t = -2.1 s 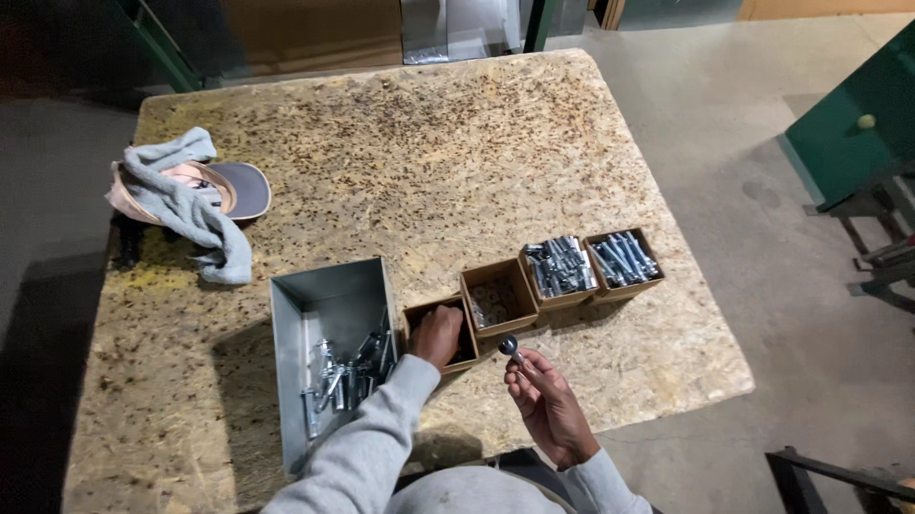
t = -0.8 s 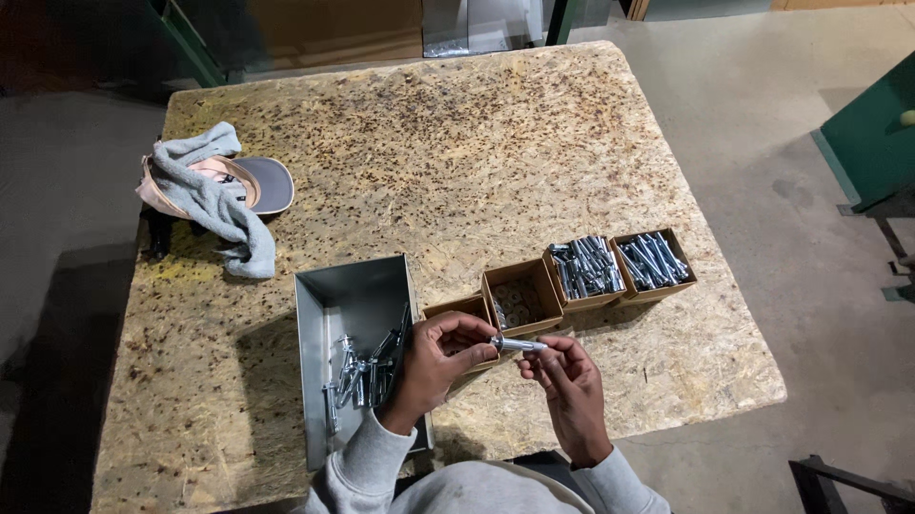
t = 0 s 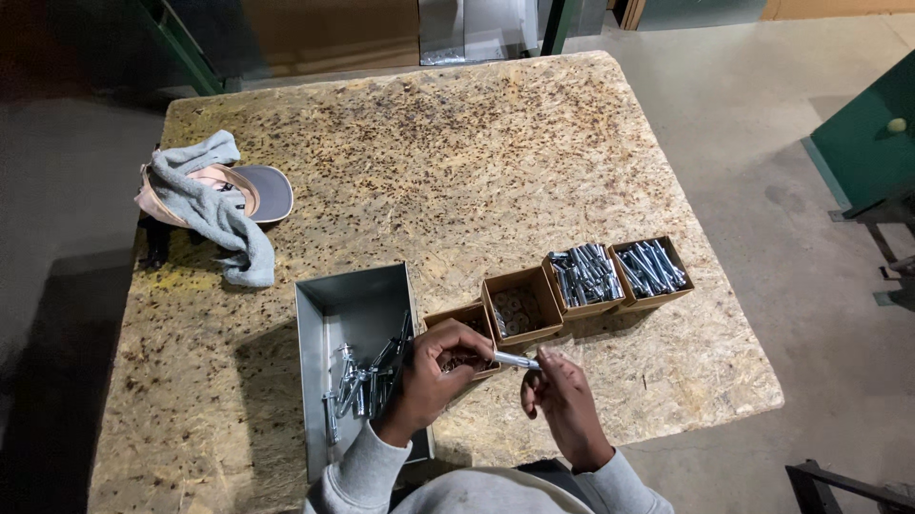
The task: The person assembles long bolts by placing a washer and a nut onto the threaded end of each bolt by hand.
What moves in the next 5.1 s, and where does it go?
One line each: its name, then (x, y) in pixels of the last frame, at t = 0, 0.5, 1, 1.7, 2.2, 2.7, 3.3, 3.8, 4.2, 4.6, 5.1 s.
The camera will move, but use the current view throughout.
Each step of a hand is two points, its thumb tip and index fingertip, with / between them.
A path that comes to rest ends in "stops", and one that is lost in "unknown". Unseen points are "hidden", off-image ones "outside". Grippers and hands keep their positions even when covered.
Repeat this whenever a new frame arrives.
steel bolt with sleeve and washer: (516, 360) (509, 364) (481, 370) (460, 379) (441, 390) (439, 399) (448, 404) hidden hidden hidden hidden
long steel bolt: hidden hidden hidden hidden hidden hidden hidden hidden (663, 283) (678, 285) (623, 287)
left hand: (476, 364)/(490, 354) (499, 365)/(487, 354) (450, 379)/(470, 355) (421, 388)/(441, 381) (415, 384)/(416, 385) (413, 398)/(413, 388) (432, 388)/(429, 377) (456, 327)/(458, 317) (579, 283)/(573, 245) (578, 283)/(591, 248) (582, 245)/(581, 235)
right hand: (539, 352)/(537, 379) (519, 365)/(519, 384) (498, 362)/(497, 388) (476, 368)/(472, 390) (460, 373)/(464, 401) (455, 381)/(472, 415) (470, 395)/(474, 431) (660, 284)/(672, 267) (644, 295)/(661, 283) (681, 292)/(692, 289) (641, 309)/(646, 303)

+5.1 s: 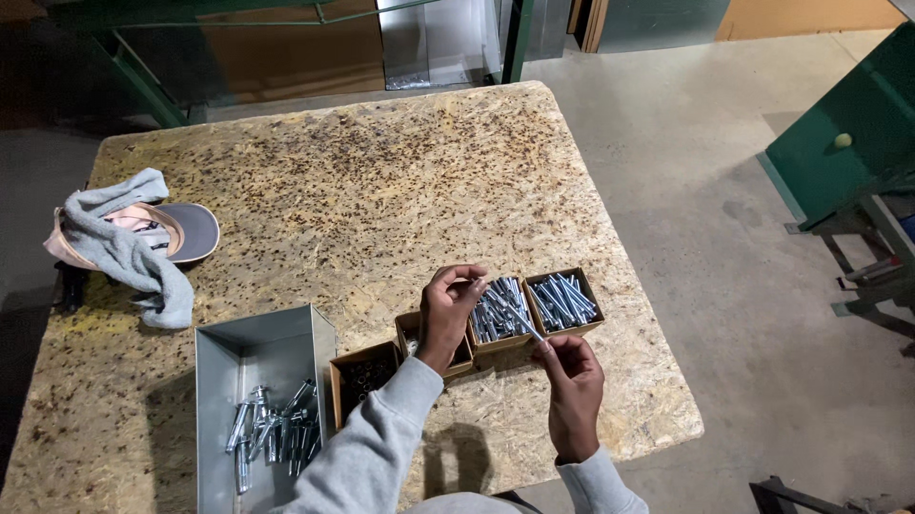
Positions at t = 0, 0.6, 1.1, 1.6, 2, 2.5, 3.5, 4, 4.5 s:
long steel bolt: (526, 326) (508, 332) (525, 351) (533, 358) (523, 351) (497, 356) (490, 357) (488, 362) (468, 379)
steel sleeve: (490, 294) (469, 306) (523, 348) (531, 355) (521, 348) (497, 356) (490, 358) (488, 364) (469, 381)
metal washer: hidden hidden hidden hidden hidden (464, 323) (487, 343) (484, 350) (460, 369)
left hand: (485, 284)/(483, 274) (469, 304)/(456, 289) (452, 317)/(447, 331) (445, 325)/(449, 338) (444, 330)/(451, 336) (458, 332)/(457, 326) (382, 368)/(380, 375) (373, 379)/(383, 382) (414, 378)/(413, 364)
right hand: (543, 348)/(548, 341) (532, 347)/(534, 345) (538, 354)/(532, 353) (548, 364)/(546, 367) (541, 358)/(540, 363) (516, 368)/(511, 367) (502, 366)/(493, 363) (500, 372)/(495, 367) (484, 378)/(477, 381)

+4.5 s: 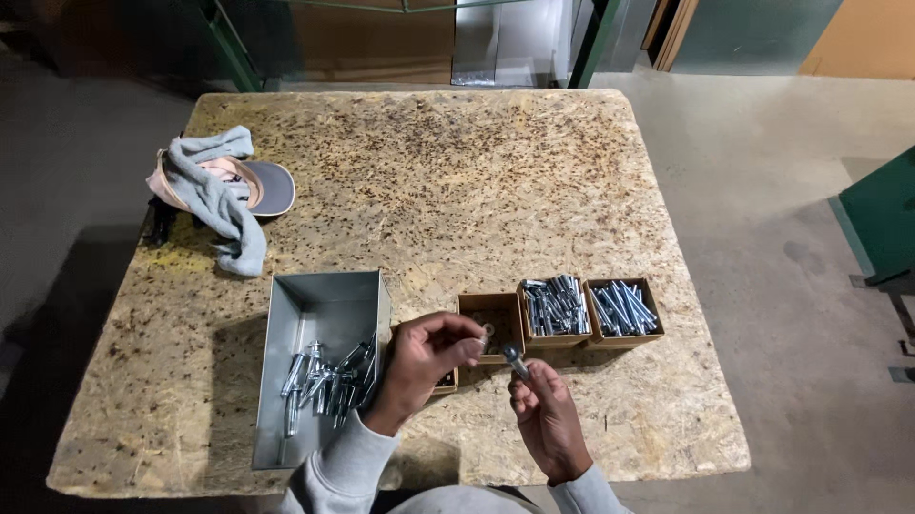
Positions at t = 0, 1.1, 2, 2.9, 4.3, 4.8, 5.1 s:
long steel bolt: (519, 366) (497, 372) (464, 378) (364, 406) hidden hidden hidden
steel sleeve: (519, 367) (497, 372) (464, 378) (363, 406) hidden hidden hidden
metal washer: (512, 354) (486, 368) hidden hidden hidden hidden hidden
left hand: (482, 348)/(480, 336) (474, 377)/(492, 344) (446, 373)/(440, 370) (339, 412)/(342, 405) (474, 347)/(482, 338) (572, 315)/(563, 281) (596, 303)/(584, 271)
right hand: (535, 367)/(527, 369) (513, 371)/(506, 367) (487, 374)/(482, 377) (389, 398)/(387, 398) (631, 334)/(640, 323) (626, 338)/(638, 328) (655, 348)/(657, 342)

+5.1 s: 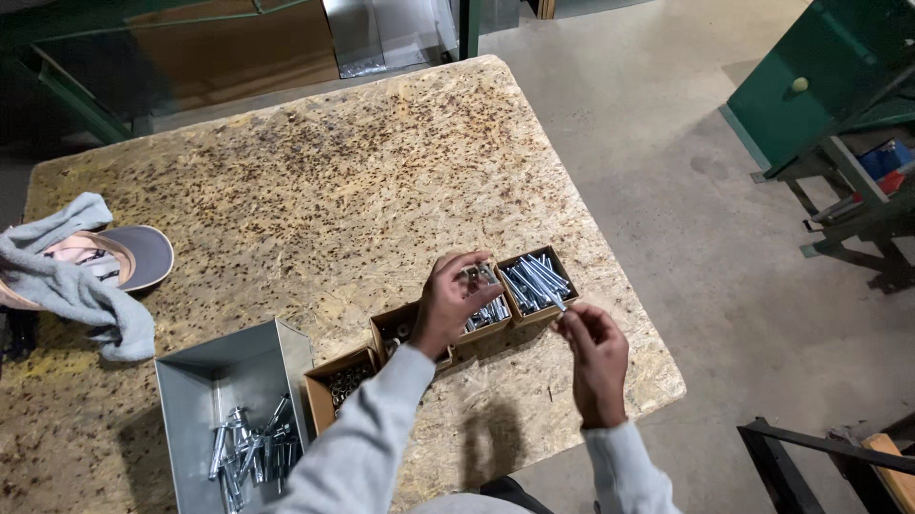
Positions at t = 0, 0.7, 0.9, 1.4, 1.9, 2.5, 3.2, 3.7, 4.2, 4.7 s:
long steel bolt: (555, 298) (502, 330) (485, 350) (481, 328) (481, 349) (498, 355) (466, 355) (445, 367) (446, 371) (445, 375)
steel sleeve: (473, 274) (457, 296) (441, 326) (444, 313) (478, 348) (498, 355) (466, 355) (445, 367) (446, 372) (445, 378)
metal washer: hidden hidden hidden hidden hidden hidden (437, 331) (428, 357) (441, 363) (442, 370)
left hand: (499, 289)/(484, 257) (465, 314)/(450, 275) (451, 316)/(446, 290) (430, 321)/(438, 289) (471, 360)/(473, 347) (421, 330)/(426, 337) (439, 328)/(433, 320) (423, 357)/(426, 352) (412, 396)/(419, 382) (376, 372)/(377, 382)
right hand: (566, 316)/(568, 308) (532, 351)/(536, 339) (524, 355)/(528, 341) (512, 348)/(515, 334) (498, 339)/(486, 320) (512, 353)/(512, 363) (482, 363)/(465, 350) (456, 368)/(443, 357) (453, 373)/(446, 367) (448, 379)/(456, 384)

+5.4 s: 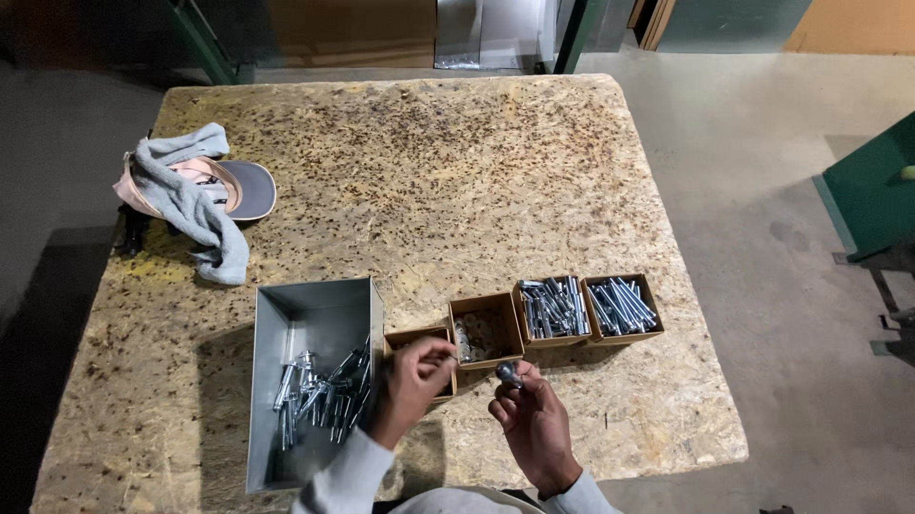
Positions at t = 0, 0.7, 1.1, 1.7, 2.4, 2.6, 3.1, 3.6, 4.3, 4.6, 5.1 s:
long steel bolt: (510, 376) (500, 382) (502, 383) (494, 382) (450, 396) (425, 414) (325, 413) hidden hidden hidden hidden
steel sleeve: (513, 378) (500, 382) (502, 383) (495, 382) (450, 396) (425, 414) (325, 413) hidden hidden hidden hidden
metal washer: (506, 371) (482, 382) (481, 383) (479, 379) (435, 397) hidden hidden hidden hidden hidden hidden
long steel bolt: hidden hidden hidden hidden hidden hidden hidden hidden (611, 346) (601, 349) (566, 364)
steel sleeve: hidden hidden hidden hidden hidden hidden hidden hidden (533, 305) (536, 331) (536, 358)
left hand: (453, 362)/(453, 350) (479, 388)/(476, 380) (480, 386)/(477, 381) (476, 388)/(465, 363) (431, 402)/(433, 397) (403, 422)/(405, 410) (320, 394)/(324, 388) (410, 342)/(406, 331) (539, 313)/(541, 302) (528, 310)/(528, 298) (539, 356)/(539, 353)
right hand: (519, 379)/(522, 378) (524, 373)/(514, 377) (529, 378)/(518, 374) (512, 376)/(500, 371) (469, 381)/(459, 388) (439, 397)/(427, 410) (464, 391)/(456, 370) (620, 330)/(627, 321) (629, 372)/(627, 365) (625, 372)/(623, 362) (603, 379)/(602, 367)

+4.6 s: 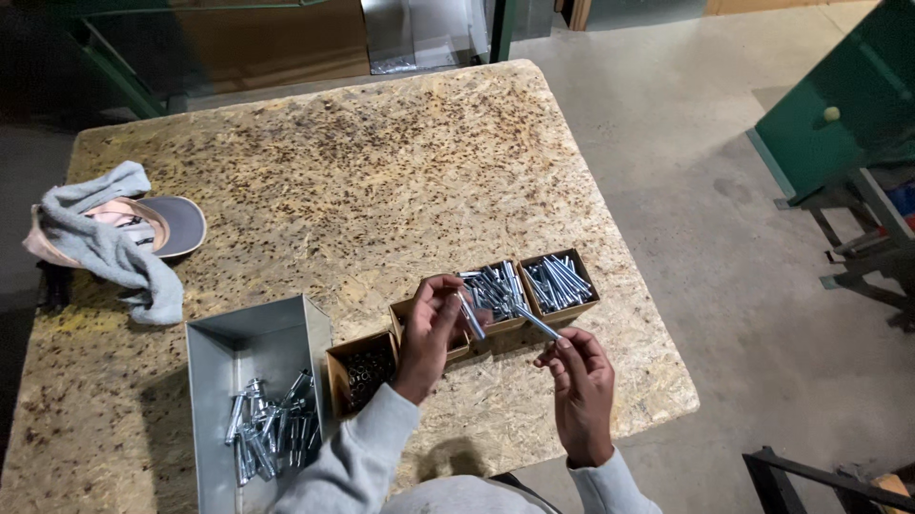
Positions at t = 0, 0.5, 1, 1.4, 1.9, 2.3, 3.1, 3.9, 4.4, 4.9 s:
long steel bolt: (538, 324) (497, 344) (489, 391) (513, 389) (517, 379) (499, 356) (471, 357) (470, 367) (460, 365) (430, 372)
steel sleeve: (470, 317) (463, 343) (489, 391) (513, 389) (517, 379) (499, 356) hidden hidden hidden (431, 371)
metal washer: hidden hidden hidden hidden hidden hidden (463, 355) (470, 365) (460, 364) (419, 370)
left hand: (457, 298)/(460, 286) (463, 340)/(467, 338) (448, 323)/(454, 326) (447, 314)/(449, 321) (446, 313)/(456, 312) (448, 322)/(449, 322) (454, 343)/(453, 347) (381, 369)/(391, 374) (382, 358)/(395, 358) (409, 372)/(410, 364)
right hand: (562, 342)/(560, 333) (533, 353)/(531, 341) (511, 387)/(498, 385) (530, 381)/(511, 378) (533, 375)/(518, 373) (517, 359)/(505, 351) (484, 357)/(480, 349) (483, 366)/(480, 363) (475, 365)/(473, 363) (452, 369)/(441, 362)

